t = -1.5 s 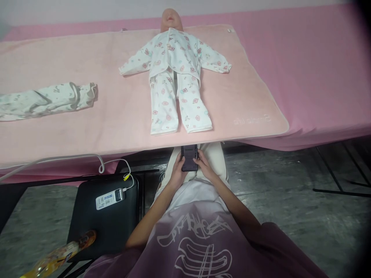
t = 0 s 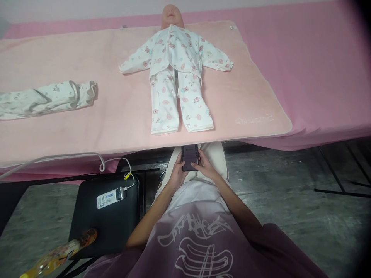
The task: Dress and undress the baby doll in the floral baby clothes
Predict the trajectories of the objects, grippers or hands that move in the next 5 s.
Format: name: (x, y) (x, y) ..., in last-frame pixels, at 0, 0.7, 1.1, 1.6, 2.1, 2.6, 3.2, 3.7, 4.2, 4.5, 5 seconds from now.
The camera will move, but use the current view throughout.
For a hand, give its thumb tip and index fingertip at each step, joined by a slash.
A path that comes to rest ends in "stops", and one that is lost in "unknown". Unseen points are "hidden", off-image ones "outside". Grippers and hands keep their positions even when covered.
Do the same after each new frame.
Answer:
black smartphone: (190, 158) (190, 158) (190, 158) (189, 158) (187, 157) (186, 157) (185, 157) (185, 157) (186, 156) (185, 156) (182, 158)
left hand: (187, 161)/(186, 150) (187, 156)/(186, 151) (183, 156)/(187, 151) (181, 155)/(186, 150) (179, 151)/(183, 148) (178, 150)/(181, 149) (177, 150)/(180, 148) (176, 151)/(179, 148) (178, 153)/(179, 149) (177, 153)/(179, 150) (141, 166)/(154, 167)
right hand: (192, 162)/(192, 149) (193, 166)/(192, 150) (195, 162)/(192, 151) (195, 156)/(192, 151) (193, 148)/(190, 149) (193, 148)/(192, 148) (192, 148)/(194, 148) (197, 151)/(198, 147) (195, 156)/(194, 157) (195, 156)/(195, 156) (226, 166)/(218, 169)

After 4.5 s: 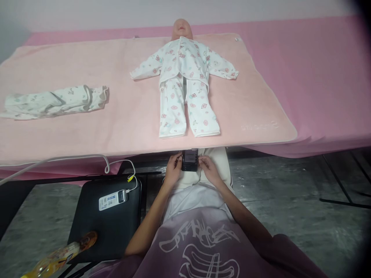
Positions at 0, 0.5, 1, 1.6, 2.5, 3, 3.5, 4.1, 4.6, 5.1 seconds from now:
floral baby shirt: (184, 59) (184, 59) (184, 59) (181, 65) (180, 56) (178, 46) (181, 58) stops
left hand: (182, 156)/(183, 153) (151, 169)/(162, 170) (127, 58)/(125, 63) (131, 73)/(128, 76) (160, 69)/(156, 59) (178, 75)/(179, 77) (162, 90)/(159, 84) (167, 118)/(156, 128) (162, 129)/(155, 126) (164, 132)/(161, 125)
right hand: (200, 160)/(199, 160) (232, 171)/(224, 174) (240, 59)/(241, 60) (232, 67)/(235, 66) (209, 65)/(208, 55) (187, 70)/(179, 68) (206, 92)/(206, 84) (182, 137)/(186, 134) (179, 136)/(180, 132) (202, 136)/(203, 131)

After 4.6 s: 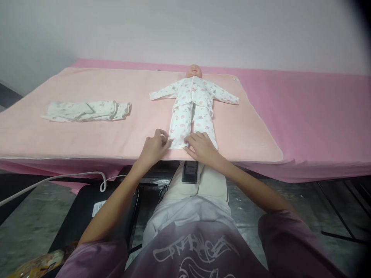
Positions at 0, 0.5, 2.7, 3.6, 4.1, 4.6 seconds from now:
left hand: (171, 140)/(166, 137) (174, 143)/(172, 137) (188, 84)/(183, 91) (190, 89)/(189, 89) (193, 88)/(191, 87) (199, 79)/(186, 80)
right hand: (185, 147)/(186, 144) (205, 149)/(206, 145) (193, 88)/(199, 91) unknown

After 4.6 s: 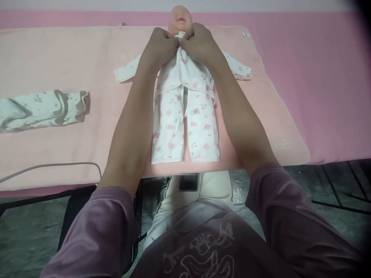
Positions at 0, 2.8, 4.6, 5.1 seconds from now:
left hand: (190, 38)/(168, 41) (177, 27)/(171, 27) (180, 27)/(178, 29) (182, 26)/(174, 28)

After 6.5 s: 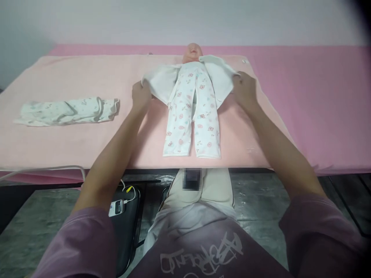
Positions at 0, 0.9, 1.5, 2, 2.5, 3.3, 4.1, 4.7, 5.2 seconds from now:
right hand: (225, 79)/(226, 84) (226, 62)/(226, 64) (226, 106)/(221, 94) (198, 171)/(203, 169) unknown

